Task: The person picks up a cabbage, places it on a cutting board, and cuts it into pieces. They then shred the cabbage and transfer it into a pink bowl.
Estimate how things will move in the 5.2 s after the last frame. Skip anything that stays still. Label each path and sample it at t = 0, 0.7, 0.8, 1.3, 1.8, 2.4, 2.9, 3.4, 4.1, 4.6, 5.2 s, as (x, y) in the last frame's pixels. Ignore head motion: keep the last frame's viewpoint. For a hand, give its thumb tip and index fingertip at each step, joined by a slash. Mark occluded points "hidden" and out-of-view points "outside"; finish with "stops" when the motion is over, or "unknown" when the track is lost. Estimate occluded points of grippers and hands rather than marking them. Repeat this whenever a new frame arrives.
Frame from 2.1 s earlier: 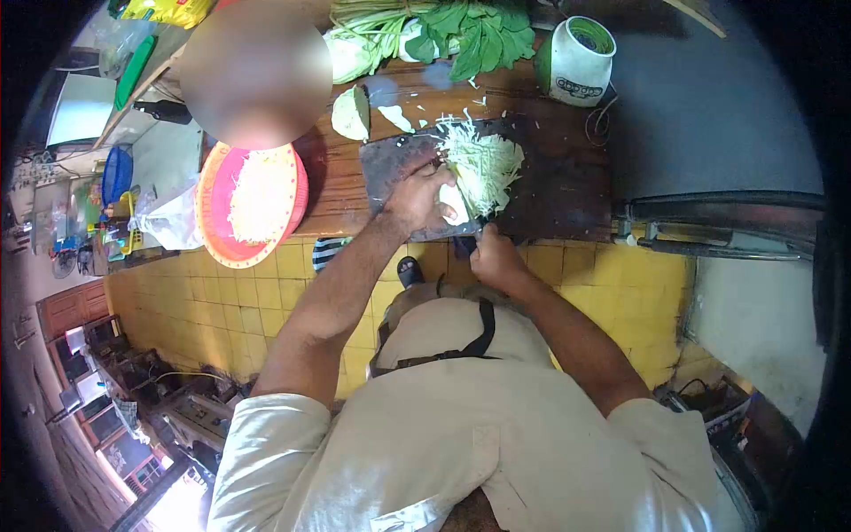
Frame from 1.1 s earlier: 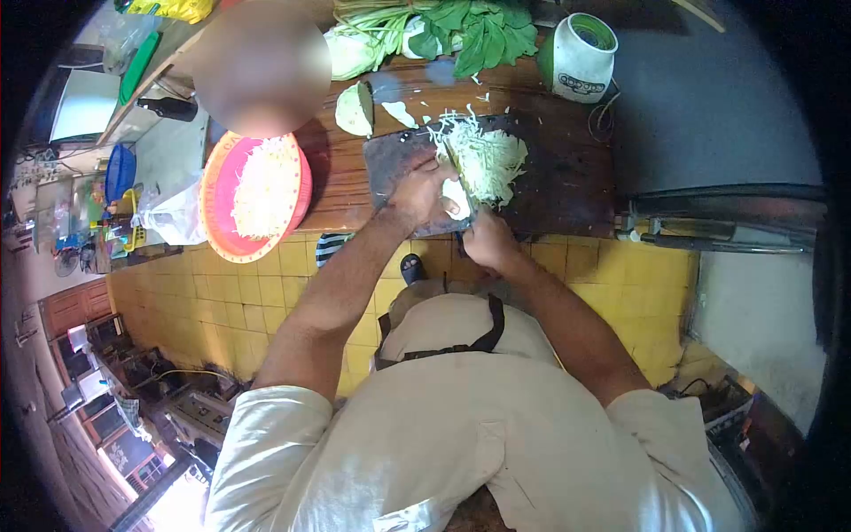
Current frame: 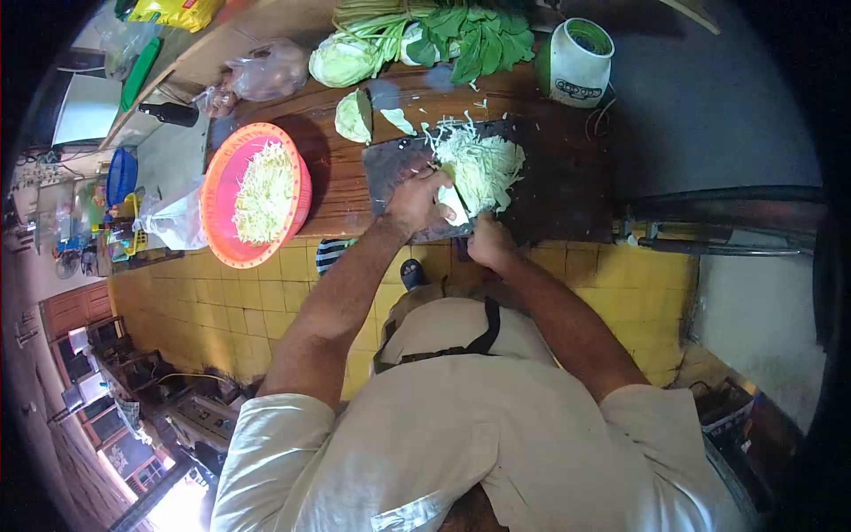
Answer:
kitchen knife: (460, 194) (457, 194) (462, 197) (459, 186) (457, 196) (461, 203) (465, 203) (454, 203) (446, 196) (446, 206) (444, 203)
small cabbage chunk: (452, 203) (451, 204) (450, 204) (451, 205) (449, 205) (448, 212) (440, 209) (443, 210) (440, 210) stops
left hand: (449, 215)/(446, 185) (447, 216)/(446, 187) (446, 214)/(445, 186) (450, 218)/(445, 188) (447, 216)/(441, 192) (435, 222)/(450, 189) (437, 203)/(424, 174) (428, 224)/(434, 202) (430, 223)/(434, 195) (428, 222)/(433, 197) (423, 221)/(430, 199)
right hand: (476, 236)/(484, 222) (470, 241)/(480, 227) (476, 249)/(486, 235) (475, 239)/(485, 226) (469, 243)/(480, 228) (474, 238)/(488, 232) (479, 233)/(493, 228) (465, 233)/(478, 226) (458, 230)/(472, 219) (459, 242)/(471, 233) (456, 241)/(470, 227)

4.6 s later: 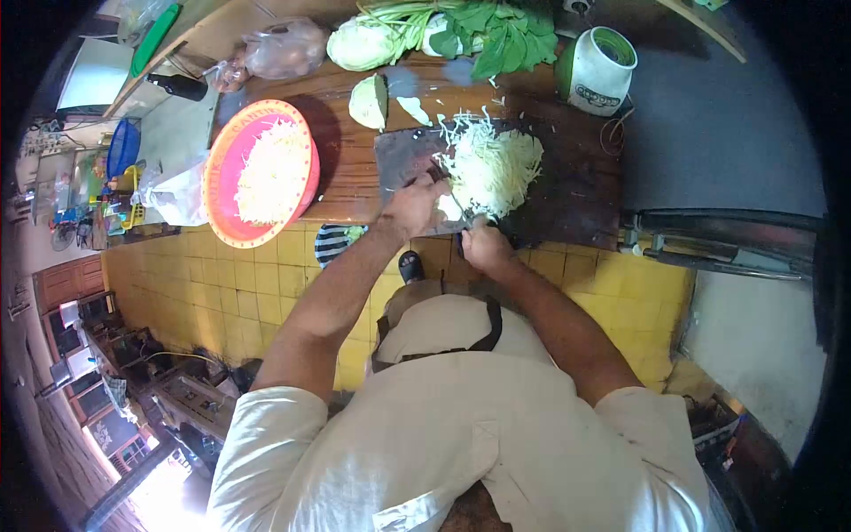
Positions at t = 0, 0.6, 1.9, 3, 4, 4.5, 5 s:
kitchen knife: (456, 199) (455, 196) (447, 196) (441, 197) (429, 188) (429, 196) (420, 185)
small cabbage chunk: (449, 206) (447, 206) (442, 205) (437, 204) (430, 204) (424, 205) (418, 202)
left hand: (439, 214)/(446, 189) (433, 213)/(442, 192) (434, 215)/(436, 195) (433, 213)/(430, 195) (424, 214)/(425, 197) (416, 212)/(419, 200) (401, 212)/(407, 211)
right hand: (467, 237)/(480, 229) (465, 236)/(479, 223) (459, 232)/(472, 225) (455, 228)/(467, 220) (447, 230)/(460, 224) (449, 238)/(459, 230) (437, 232)/(454, 225)

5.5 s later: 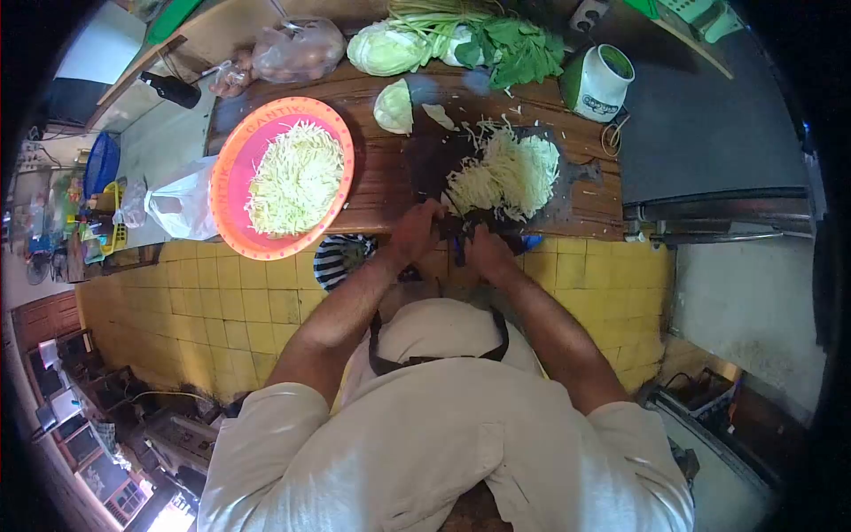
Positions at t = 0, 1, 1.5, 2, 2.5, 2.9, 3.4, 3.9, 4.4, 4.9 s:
pink plastic bowl: (282, 178) (282, 178) (282, 178) (282, 178) (282, 178) (282, 178) (280, 178) (335, 278) (449, 287) (471, 267)
kitchen knife: (457, 215) (550, 157) (525, 152) (514, 127) (457, 110) (450, 126) (555, 156) (521, 117) (504, 133) (484, 200)
pile of shredded cabbage: (504, 173) (504, 173) (504, 173) (504, 173) (504, 173) (504, 173) (504, 173) (504, 173) (504, 173) (520, 228)
left hand: (432, 226)/(437, 211) (283, 250)/(312, 237) (439, 211)/(427, 207) (402, 212)/(396, 213) (354, 235)/(360, 230) (336, 286)/(338, 280) (307, 212)/(322, 206) (379, 351)/(379, 345) (460, 335)/(461, 329) (471, 317)/(469, 309)
right hand: (469, 239)/(482, 233) (563, 184)/(572, 176) (554, 159)/(550, 150) (545, 148)/(539, 135) (497, 119)/(487, 108) (494, 133)/(495, 126) (569, 170)/(572, 159) (545, 143)/(542, 125) (531, 146)/(525, 133) (514, 188)/(511, 187)

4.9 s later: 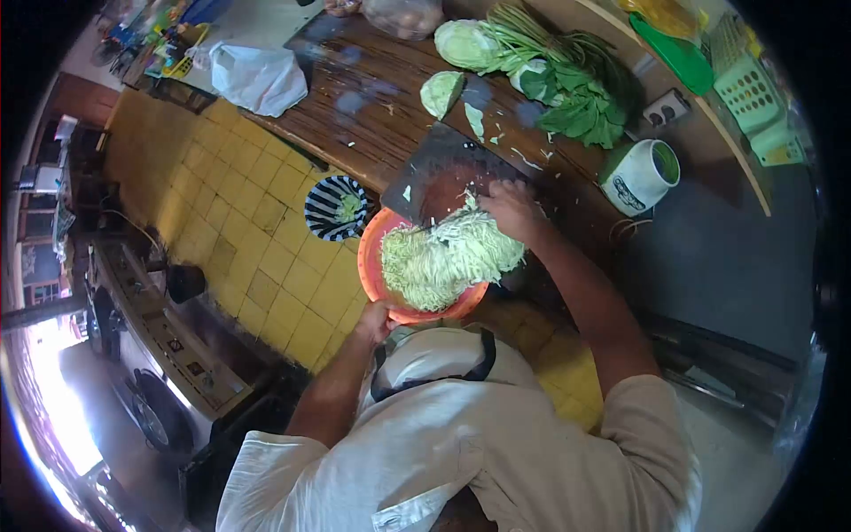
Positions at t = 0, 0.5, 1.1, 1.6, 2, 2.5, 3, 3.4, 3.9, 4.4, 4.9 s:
pink plastic bowl: (422, 263) (431, 267) (422, 269) (421, 268) (430, 270) (429, 270) (410, 264) (326, 288) (312, 152) (327, 82) (327, 82)
kitchen knife: (459, 202) (540, 221) (449, 199) (523, 206) (522, 260) (521, 271) (462, 239) (480, 214) (486, 209) (523, 219) (529, 274)
pile of shredded cabbage: (476, 245) (487, 233) (424, 269) (422, 270) (430, 273) (429, 272) (413, 268) (337, 288) (324, 155) (334, 89) (334, 89)
cabbage leaf scrap: (475, 121) (475, 121) (475, 121) (475, 121) (475, 121) (475, 121) (475, 121) (475, 121) (475, 121) (475, 121) (501, 137)
left hand: (394, 304)/(398, 298) (396, 303)/(398, 296) (388, 306)/(392, 301) (388, 304)/(391, 300) (395, 299)/(396, 300) (391, 299)/(392, 298) (383, 309)/(386, 310) (334, 340)/(338, 333) (307, 215)/(313, 210) (456, 154)/(461, 143) (497, 143)/(499, 131)
right hand: (492, 207)/(491, 206) (542, 249)/(547, 244) (475, 222)/(480, 214) (534, 237)/(542, 231) (515, 290)/(525, 282) (523, 298)/(534, 296) (480, 275)/(485, 263) (500, 251)/(507, 241) (500, 244)/(509, 240) (504, 242)/(519, 240) (510, 302)/(520, 299)

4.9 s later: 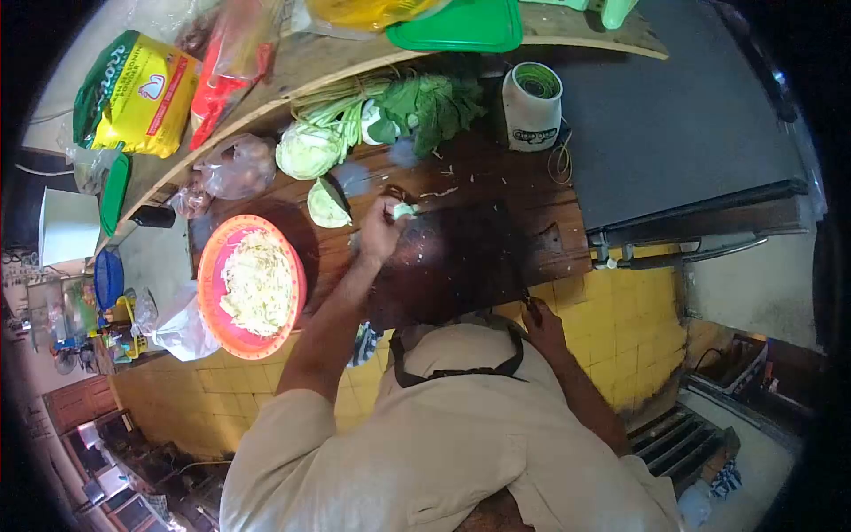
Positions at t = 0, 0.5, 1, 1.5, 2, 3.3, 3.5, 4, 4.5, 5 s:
kitchen knife: (520, 279) (456, 262) (450, 272) (444, 281) (479, 266) (403, 254) (410, 253) (256, 237) (497, 284) (450, 275)
large cabbage wedge: (327, 203) (327, 203) (327, 203) (327, 203) (324, 192) (341, 338) (337, 362) (338, 342) (421, 264) (430, 269)
cabbage leaf scrap: (403, 210) (440, 268) (435, 272) (435, 272) (435, 272) hidden hidden hidden hidden hidden
left hand: (405, 216)/(397, 207) (433, 274)/(426, 274) (429, 298)/(433, 281) (409, 312)/(411, 298) (352, 194)/(298, 197) (332, 354)/(325, 345) (328, 378)/(323, 368) (320, 363)/(325, 349) (421, 282)/(401, 256) (438, 291)/(416, 255)
right hand: (524, 314)/(530, 302) (489, 303)/(492, 281) (477, 312)/(484, 296) (473, 318)/(481, 303) (511, 311)/(517, 299) (425, 278)/(427, 264) (422, 276)/(423, 260) (290, 297)/(301, 283) (493, 312)/(503, 297) (468, 318)/(475, 300)

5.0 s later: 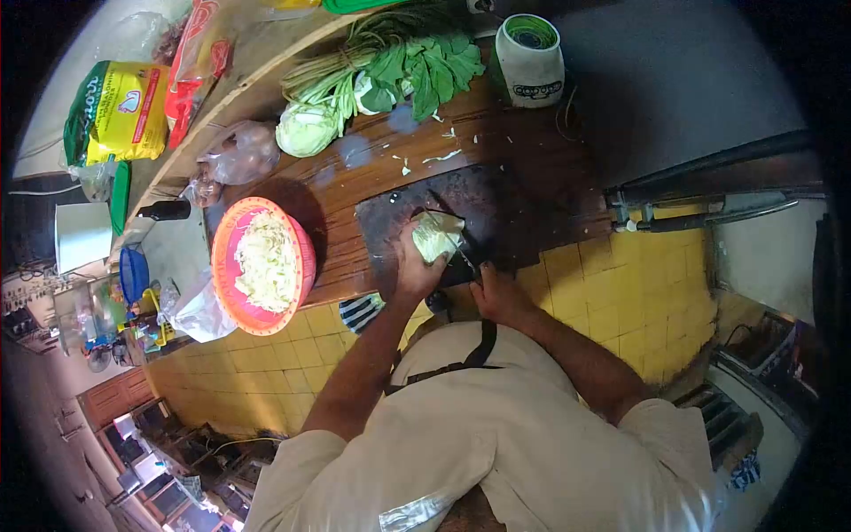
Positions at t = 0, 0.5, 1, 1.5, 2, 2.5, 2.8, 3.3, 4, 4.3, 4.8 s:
kitchen knife: (453, 241) (450, 228) (487, 255) (415, 184) (361, 270) (502, 238) (514, 245) (501, 216) (483, 222) stops
large cabbage wedge: (436, 235) (439, 236) (394, 240) (424, 244) (415, 248) (415, 248) (420, 249) (463, 236) stops
cabbage core piece: hidden (455, 225) (455, 225) (450, 218) (396, 316) hidden hidden hidden hidden hidden hidden
left hand: (442, 258)/(416, 222) (444, 254)/(418, 221) (406, 255)/(376, 223) (437, 272)/(408, 230) (397, 319)/(391, 309) (361, 332)/(355, 323) (411, 276)/(409, 246) (463, 261)/(463, 218) (459, 258)/(475, 219) stops
right hand: (473, 285)/(481, 266) (473, 274)/(481, 261) (506, 290)/(513, 273) (457, 227)/(452, 201) (408, 312)/(400, 288) (498, 264)/(510, 248) (512, 275)/(523, 261) (515, 259)/(523, 247) (489, 256)/(498, 248) (497, 263)/(506, 255) (494, 262)/(502, 251)

